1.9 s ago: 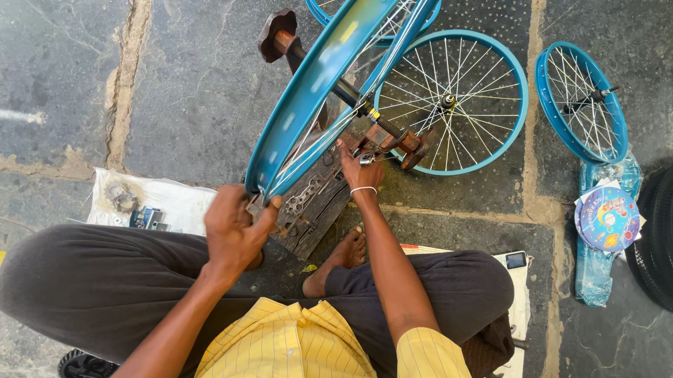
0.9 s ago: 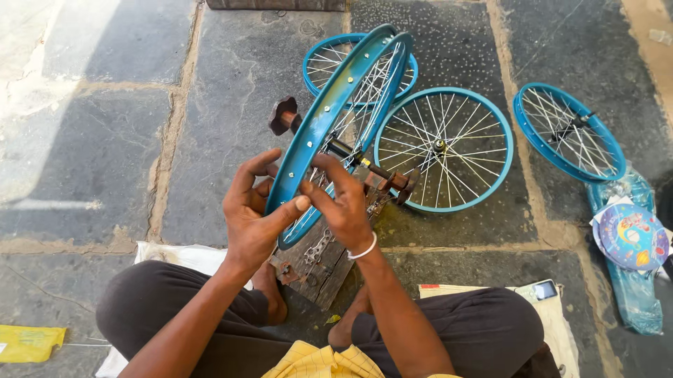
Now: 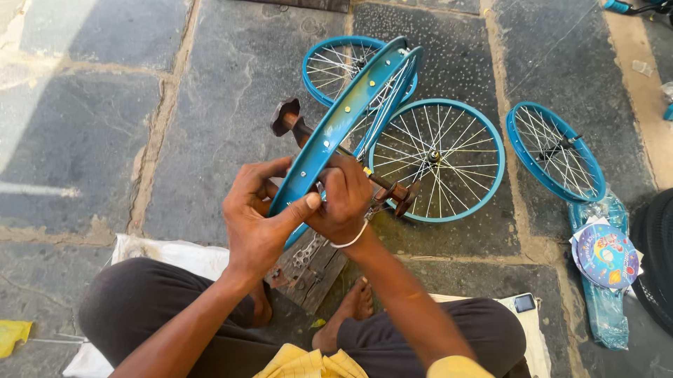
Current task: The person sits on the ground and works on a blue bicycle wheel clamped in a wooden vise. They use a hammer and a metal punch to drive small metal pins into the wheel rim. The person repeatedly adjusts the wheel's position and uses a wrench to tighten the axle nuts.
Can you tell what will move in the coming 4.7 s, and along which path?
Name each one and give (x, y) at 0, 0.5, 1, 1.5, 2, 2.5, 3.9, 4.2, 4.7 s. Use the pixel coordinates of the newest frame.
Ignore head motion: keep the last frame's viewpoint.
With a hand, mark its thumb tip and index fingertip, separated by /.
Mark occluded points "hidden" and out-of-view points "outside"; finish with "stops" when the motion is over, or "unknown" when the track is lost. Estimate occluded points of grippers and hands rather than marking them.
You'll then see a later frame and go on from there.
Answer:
right hand: (299, 178)/(315, 161) (311, 187)/(307, 158) (316, 193)/(323, 174) (313, 182)/(306, 145) (299, 191)/(317, 170) (309, 184)/(318, 171) (297, 174)/(304, 155) (304, 188)/(312, 168) (304, 186)/(313, 161)

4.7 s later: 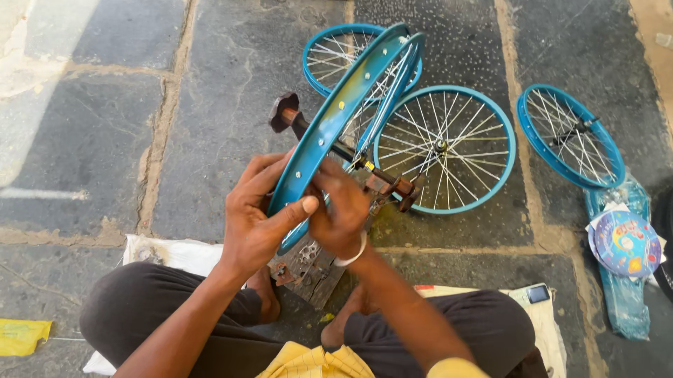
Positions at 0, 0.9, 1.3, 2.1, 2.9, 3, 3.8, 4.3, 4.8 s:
blue spoked bicycle wheel: (344, 134) (343, 127) (343, 136) (351, 133) (334, 135) (328, 130) (338, 127) stops
small round metal spoke wrench: hidden (346, 175) (339, 182) (325, 198) (341, 172) (343, 168) (367, 193) stops
left hand: (312, 205)/(295, 154) (314, 207)/(284, 157) (311, 203)/(290, 163) (320, 207)/(302, 165) (317, 192)/(295, 135) (315, 171)/(292, 111) (269, 234)/(269, 234) (295, 242)/(276, 234) (293, 234)/(279, 242)
right hand: (303, 185)/(311, 159) (333, 190)/(348, 170) (308, 188)/(300, 153) (306, 194)/(318, 178) (316, 174)/(324, 157) (334, 183)/(338, 170) (338, 181)/(371, 194) (339, 186)/(372, 200) (347, 191)/(378, 198)

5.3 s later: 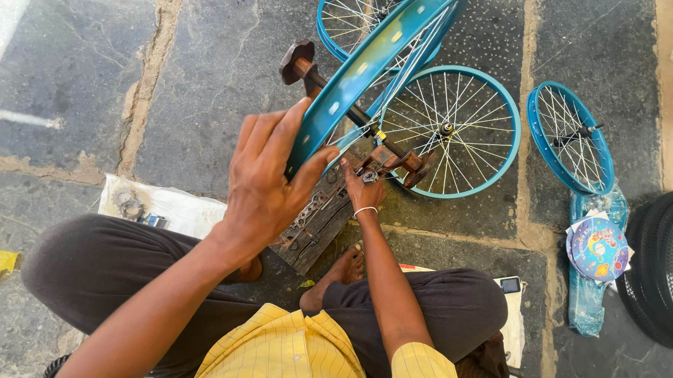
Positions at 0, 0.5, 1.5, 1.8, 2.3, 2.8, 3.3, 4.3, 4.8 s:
blue spoked bicycle wheel: (366, 94) (336, 108) (369, 118) (369, 108) (382, 107) (379, 110) (382, 112) (377, 102) (377, 98)
small round metal spoke wrench: (369, 176) (358, 180) hidden hidden hidden hidden hidden (345, 163) (344, 161)
left hand: (326, 155)/(298, 104) (278, 213)/(261, 212) (330, 187)/(316, 146) (331, 184)/(317, 138) (340, 183)/(332, 139) (338, 181)/(328, 125) (343, 182)/(337, 132) (338, 176)/(317, 125) (337, 173)/(316, 129)
right hand: (341, 161)/(374, 173) (335, 173)/(362, 192) (323, 165)/(325, 125) (325, 164)/(325, 124) (336, 159)/(351, 139) (328, 160)/(341, 138) (323, 171)/(342, 149) (324, 161)/(346, 137) (320, 147)/(338, 132)

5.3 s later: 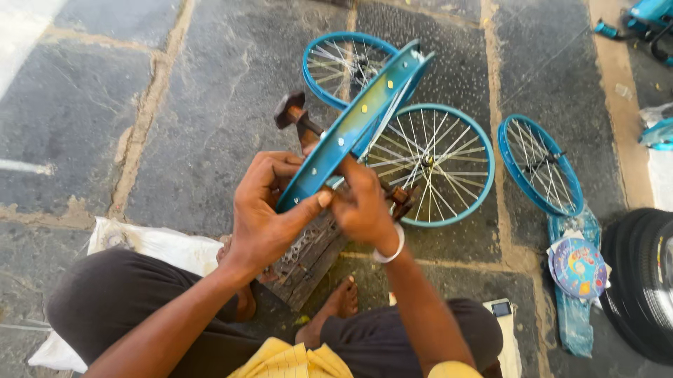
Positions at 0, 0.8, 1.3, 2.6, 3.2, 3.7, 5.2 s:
blue spoked bicycle wheel: (354, 131) (368, 116) (335, 135) (350, 135) (332, 144) (361, 118) (360, 138)
small round metal spoke wrench: (335, 183) (358, 192) (356, 204) (357, 214) (354, 212) (316, 208) (344, 186)
left hand: (326, 199)/(308, 165) (299, 162)/(304, 142) (246, 217)/(251, 219) (325, 163)/(302, 123) (283, 235)/(264, 236) (293, 227)/(276, 179) (322, 201)/(309, 162)
right hand: (322, 183)/(320, 156) (349, 204)/(348, 204) (329, 191)/(346, 213) (330, 200)/(358, 205) (326, 197)/(358, 210) (312, 220)/(323, 203) (344, 190)/(351, 174)

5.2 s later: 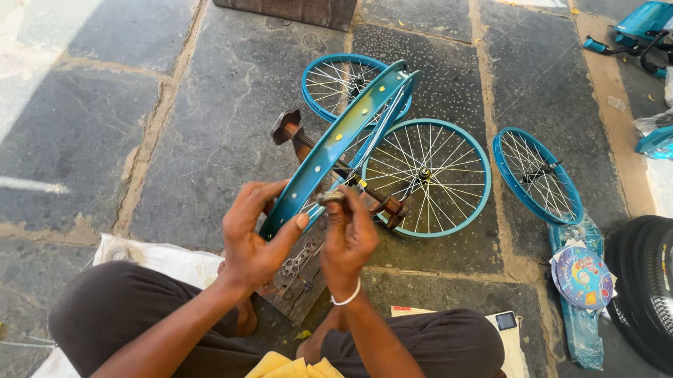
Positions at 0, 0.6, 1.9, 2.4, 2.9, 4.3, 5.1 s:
blue spoked bicycle wheel: (342, 149) (339, 153) (348, 142) (342, 148) (330, 144) (329, 151) (326, 152)
small round metal spoke wrench: (330, 196) hidden (328, 194) (327, 214) (327, 227) (356, 216) (356, 219)
left hand: (307, 214)/(292, 175) (312, 214)/(295, 178) (318, 209)/(304, 170) (320, 211)/(310, 171) (236, 199)/(257, 200) (280, 248)/(266, 245) (265, 227)/(248, 211)
right hand: (330, 201)/(337, 185) (310, 199)/(304, 168) (320, 199)/(311, 163) (304, 208)/(319, 188) (325, 233)/(328, 234) (325, 202)/(359, 213) (326, 205)/(355, 217)

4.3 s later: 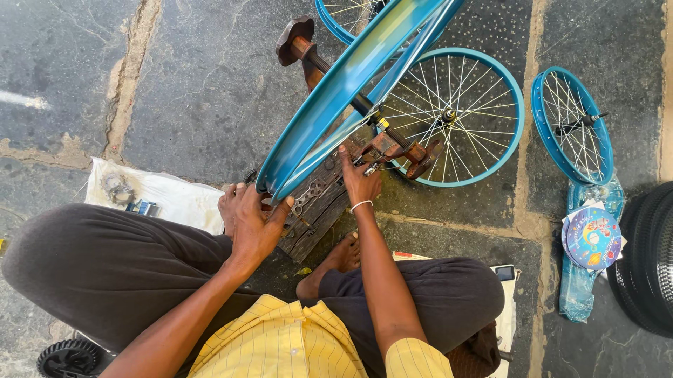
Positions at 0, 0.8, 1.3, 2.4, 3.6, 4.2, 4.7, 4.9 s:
blue spoked bicycle wheel: (355, 92) (361, 96) (377, 83) (371, 97) (387, 112) (391, 93) (397, 81) (387, 86)
small round metal spoke wrench: (371, 169) (371, 172) (373, 169) hidden (333, 214) (355, 155) (378, 122) hidden
left hand: (290, 199)/(274, 194) (278, 182)/(259, 161) (325, 149)/(301, 108) (321, 190)/(303, 126) (347, 185)/(327, 131) (347, 173)/(321, 122) (348, 176)/(327, 110) (342, 165)/(317, 106)
right hand: (340, 151)/(375, 165) (340, 154)/(370, 169) (341, 152)/(377, 161) (321, 161)/(325, 132) (334, 179)/(350, 151) (329, 145)/(354, 127) (355, 150)/(377, 129) (344, 142)/(347, 99)

